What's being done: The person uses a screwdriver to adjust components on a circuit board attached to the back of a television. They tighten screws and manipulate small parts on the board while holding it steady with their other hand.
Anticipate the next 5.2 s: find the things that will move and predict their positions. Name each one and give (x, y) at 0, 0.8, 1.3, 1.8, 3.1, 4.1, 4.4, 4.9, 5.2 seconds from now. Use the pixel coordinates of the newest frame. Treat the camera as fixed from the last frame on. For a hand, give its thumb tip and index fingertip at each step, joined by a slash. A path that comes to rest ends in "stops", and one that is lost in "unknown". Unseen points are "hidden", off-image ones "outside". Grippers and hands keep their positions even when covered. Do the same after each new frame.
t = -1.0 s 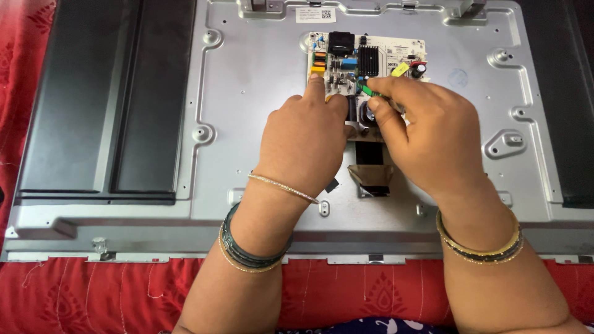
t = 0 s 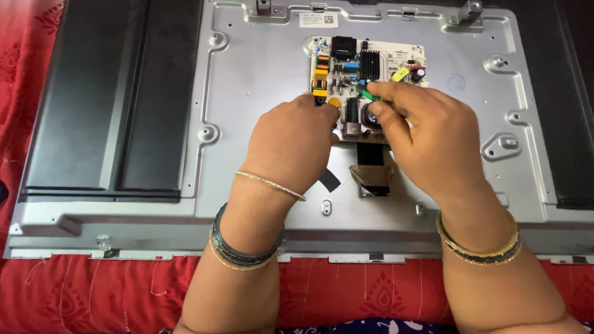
green and black screwdriver: (368, 95) (385, 96) (385, 95) (381, 94) (368, 106) (381, 112) (383, 108) (391, 100) (384, 94)
left hand: (331, 135)/(325, 127) (319, 129)/(325, 125) (333, 135)/(325, 126) (329, 130)/(325, 122) (327, 127)/(328, 123) (333, 130)/(328, 123) (331, 129)/(328, 124) (351, 137)/(331, 122) (354, 132)/(330, 125)
right hand: (371, 107)/(372, 89) (400, 109)/(390, 90) (404, 104)/(391, 88) (395, 107)/(385, 89) (373, 122)/(366, 106) (368, 124)/(370, 97) (372, 119)/(377, 95) (389, 108)/(388, 93) (392, 108)/(388, 89)

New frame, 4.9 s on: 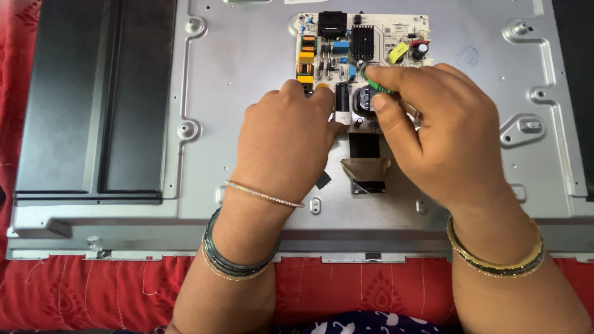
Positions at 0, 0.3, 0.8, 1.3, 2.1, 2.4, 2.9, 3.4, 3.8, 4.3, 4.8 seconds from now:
green and black screwdriver: (378, 85) (370, 79) (353, 77) (346, 74) (341, 74) stops
right hand: (376, 95)/(375, 77) (379, 95)/(374, 73) (365, 99)/(357, 76) (373, 108)/(353, 78) (370, 112)/(349, 78) (368, 112)/(347, 79) (363, 112)/(347, 76) (360, 117)/(348, 80) (359, 119)/(348, 81) stops

